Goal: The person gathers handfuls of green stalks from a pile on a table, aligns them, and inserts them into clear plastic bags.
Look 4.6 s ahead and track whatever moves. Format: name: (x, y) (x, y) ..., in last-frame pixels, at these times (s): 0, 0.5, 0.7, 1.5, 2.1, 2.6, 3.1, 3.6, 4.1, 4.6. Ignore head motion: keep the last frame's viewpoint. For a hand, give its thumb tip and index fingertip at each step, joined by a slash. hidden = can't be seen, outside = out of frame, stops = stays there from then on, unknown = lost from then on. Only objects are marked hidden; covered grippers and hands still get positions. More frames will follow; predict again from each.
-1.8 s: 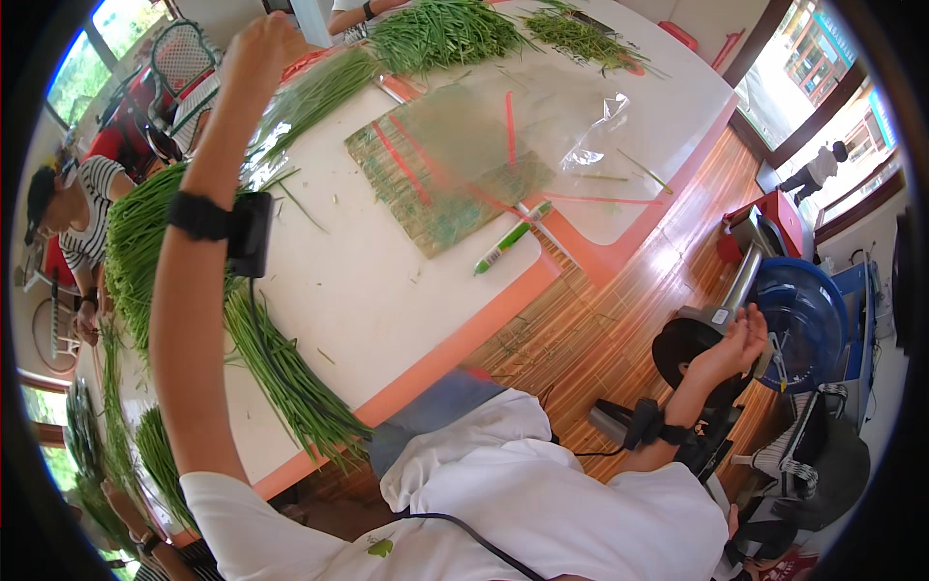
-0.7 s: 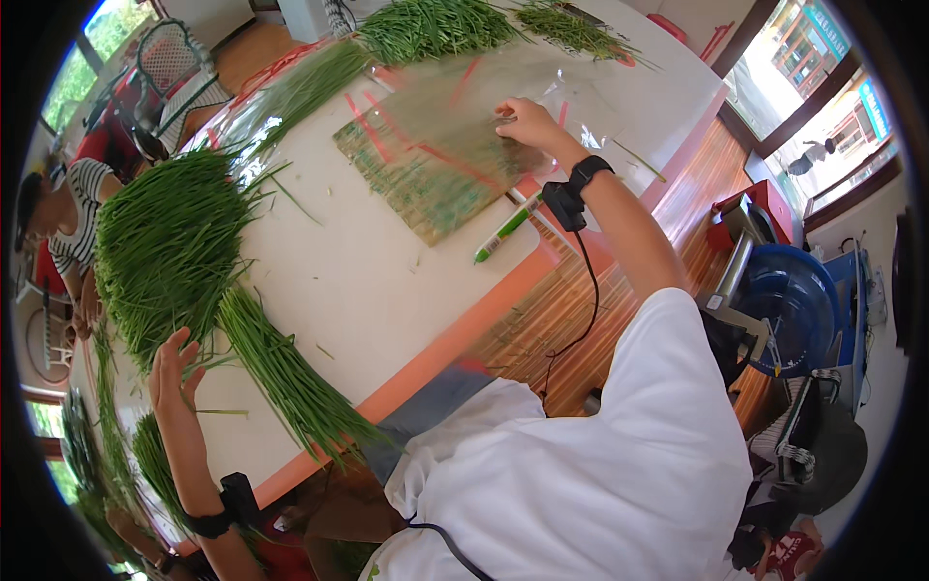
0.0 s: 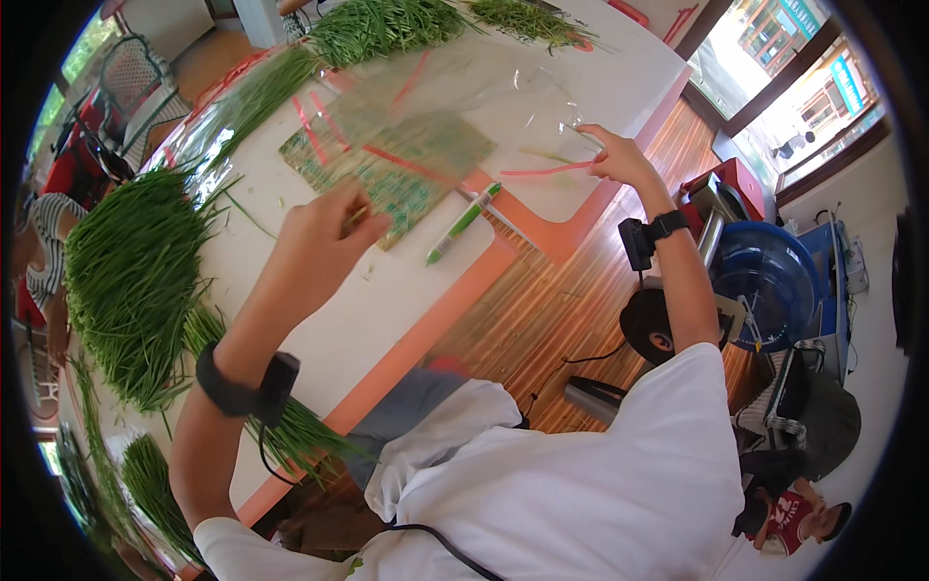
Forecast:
clear plastic bag with red strip: (540, 123) (523, 104) (511, 107) (487, 110) (491, 105) (528, 116) (513, 112) (511, 115) (504, 109) (505, 120)
short pale green stalk piece: (544, 155) (544, 155) (542, 157) (457, 208) (493, 144) (552, 189) (589, 217) (563, 203) (589, 166) (588, 169)
left hand: (382, 218)/(352, 224) (485, 141)/(470, 138) (472, 140)/(459, 143) (454, 138)/(441, 145) (469, 172)/(458, 168) (495, 200)/(496, 186) (479, 194)/(475, 178) (477, 189)/(474, 177) (450, 165)/(450, 153) (463, 192)/(464, 177)
right hand: (591, 170)/(587, 162) (553, 110)/(541, 96) (546, 150)/(548, 140) (473, 219)/(478, 218) (505, 182)/(508, 189) (556, 211)/(564, 216) (594, 226)/(599, 225) (573, 225)/(578, 227) (598, 179)/(606, 189) (525, 176)/(499, 160)

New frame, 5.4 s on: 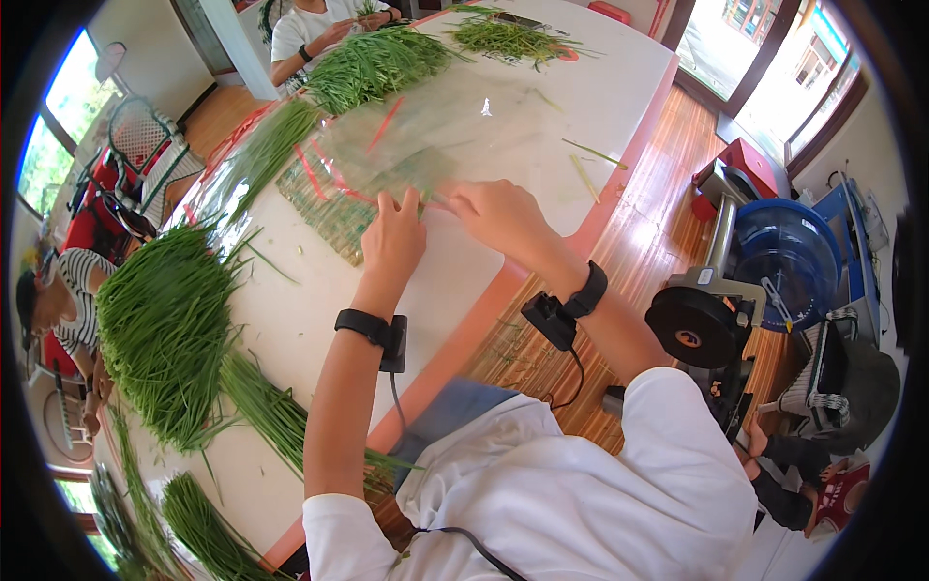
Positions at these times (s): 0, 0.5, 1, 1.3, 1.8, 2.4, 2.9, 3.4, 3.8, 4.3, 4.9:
clear plastic bag with red strip: (479, 142) (478, 144) (490, 176) stops
handful of green stalks: hidden hidden (368, 373) (344, 470) (288, 539) (245, 374) (254, 392) (241, 401) (238, 418) (217, 434) (233, 419)
left hand: (415, 222)/(413, 200) (409, 228)/(395, 207) (335, 291)/(365, 281) (362, 474)/(384, 461) (289, 536)/(294, 529) (214, 354)/(226, 351) (229, 365)/(240, 362) (215, 377)/(228, 362) (208, 378)/(219, 365) (175, 394)/(181, 381) (207, 380)/(215, 378)
right hand: (458, 218)/(458, 209) (428, 192)/(430, 166) (376, 287)/(351, 260) (345, 468)/(332, 464) (282, 534)/(279, 530) (243, 348)/(244, 341) (214, 303)/(211, 300) (214, 372)/(217, 366) (209, 369)/(212, 360) (238, 349)/(236, 331) (215, 371)/(213, 367)

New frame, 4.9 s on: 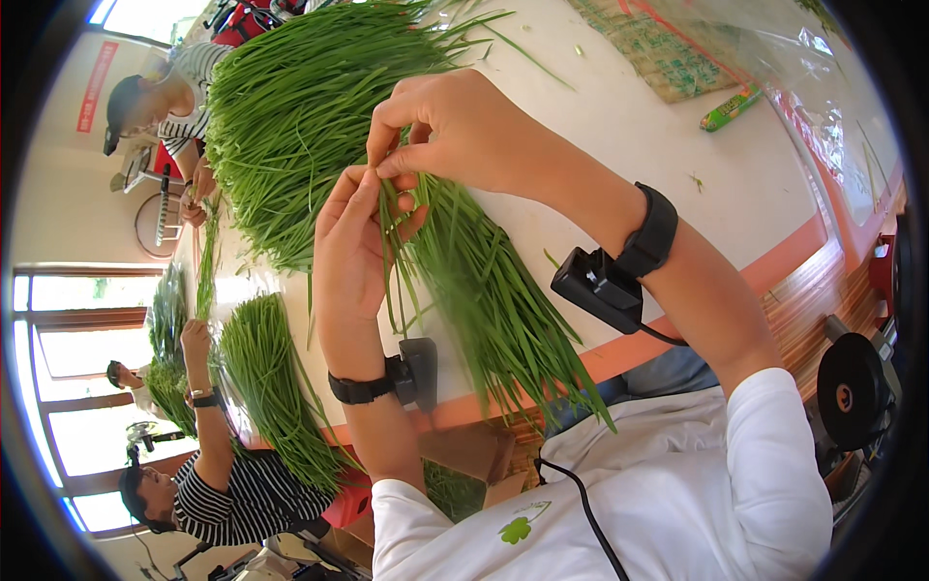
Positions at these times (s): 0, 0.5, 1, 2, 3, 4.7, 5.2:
handful of green stalks: (390, 247) (378, 242) (328, 295) (374, 250) (373, 238) (384, 249) (390, 250)
left hand: (368, 175)/(383, 177) (321, 173)/(337, 171) (257, 205)/(256, 211) (330, 182)/(345, 167) (339, 176)/(344, 149) (343, 172)/(360, 165) (351, 172)/(368, 165)
right hand: (392, 163)/(389, 156) (396, 92)/(399, 88) (476, 125)/(459, 124) (378, 185)/(373, 178) outside unknown

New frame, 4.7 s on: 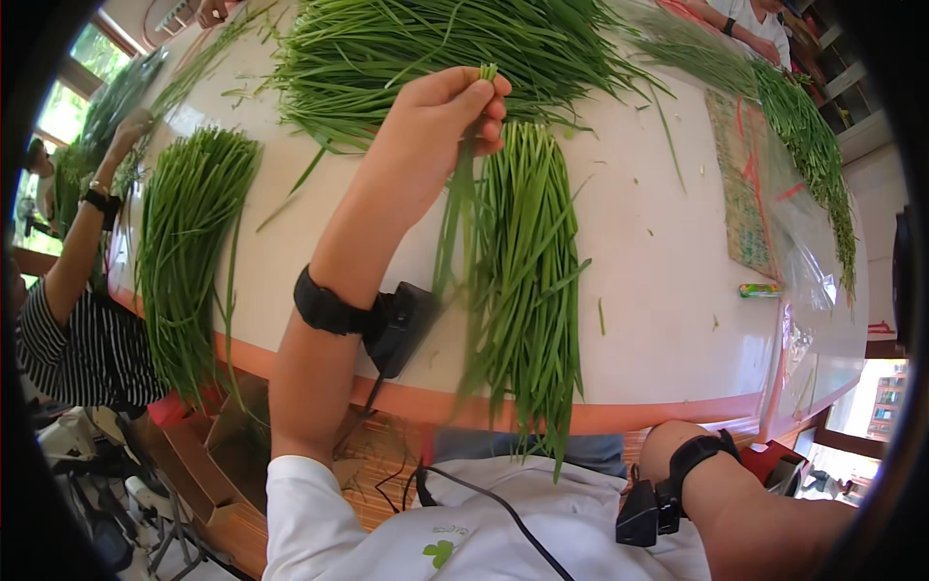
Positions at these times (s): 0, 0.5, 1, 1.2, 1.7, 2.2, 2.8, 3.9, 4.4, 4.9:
handful of green stalks: (462, 189) (471, 195) (482, 200) (473, 218) (481, 213) (465, 177) (420, 162) (446, 174) (432, 196) (454, 210)
left hand: (496, 85)/(512, 94) (507, 94)/(523, 103) (519, 105)/(535, 119) (519, 127)/(530, 144) (538, 135)/(544, 153) (491, 108)/(493, 104) (455, 94)/(457, 91) (425, 81)/(437, 74) (483, 92)/(491, 102) (520, 121)/(530, 113)

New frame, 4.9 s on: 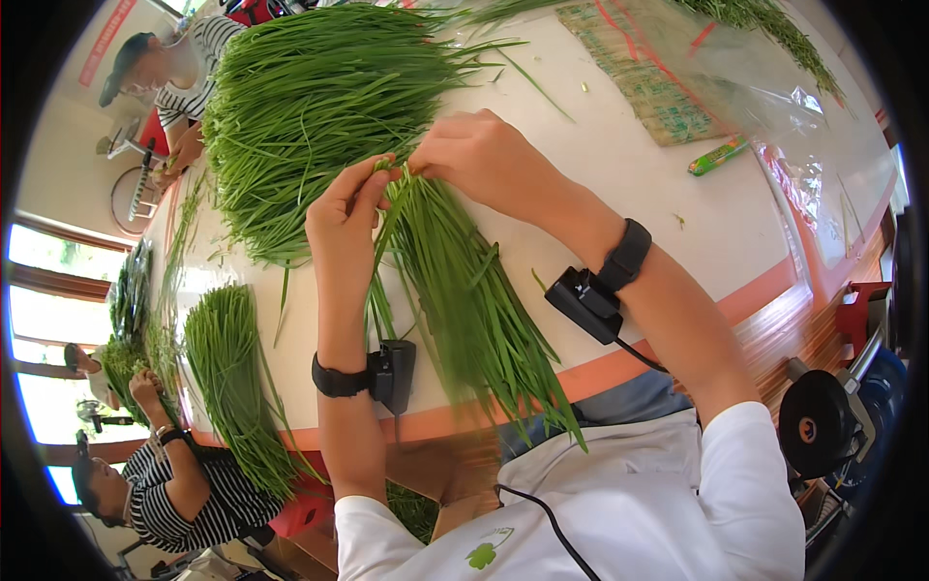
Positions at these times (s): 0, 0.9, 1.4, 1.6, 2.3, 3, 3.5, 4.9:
handful of green stalks: (377, 269) (373, 265) outside outside (505, 575) (412, 569) (360, 485) (384, 254)
left hand: (382, 176)/(389, 162) (364, 180)/(371, 168) unknown
right hand: (428, 171)/(426, 166) (459, 100)/(479, 98) unknown

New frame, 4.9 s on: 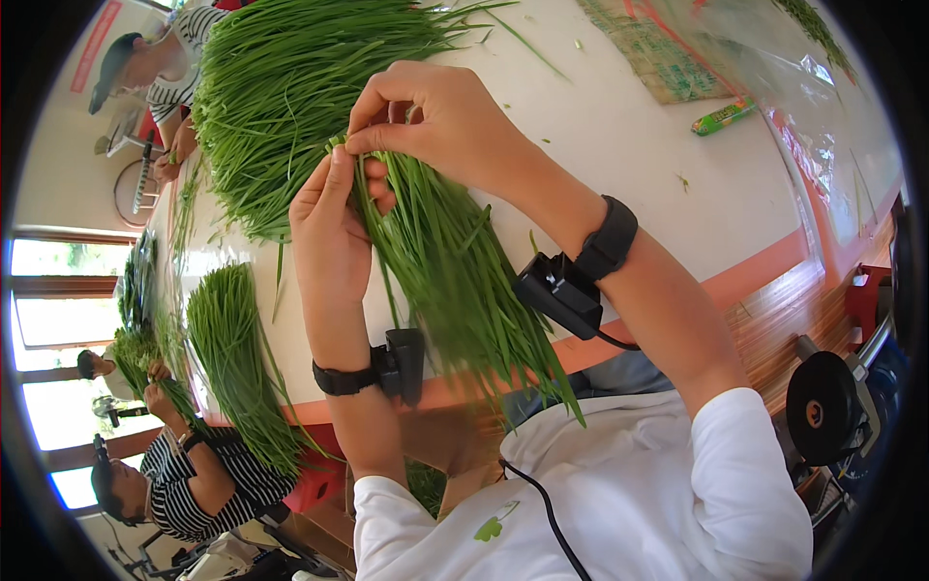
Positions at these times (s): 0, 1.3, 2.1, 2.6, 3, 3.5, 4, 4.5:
handful of green stalks: (372, 225) (368, 245) (369, 228) (357, 232) (273, 334) (350, 284) (387, 256) (374, 249)
left hand: (334, 151)/(363, 143) (334, 151)/(359, 158) (324, 147)/(350, 134) (264, 166)/(284, 155) (173, 261)/(178, 262) (331, 153)/(354, 160) (363, 152)/(382, 164) (324, 140)/(350, 156)
right hand: (364, 137)/(369, 136) (414, 141)/(426, 111) (353, 163)/(374, 139) (340, 187)/(350, 204) (369, 196)/(398, 221) (402, 114)/(424, 112) (416, 133)/(419, 118) (356, 169)/(357, 159)

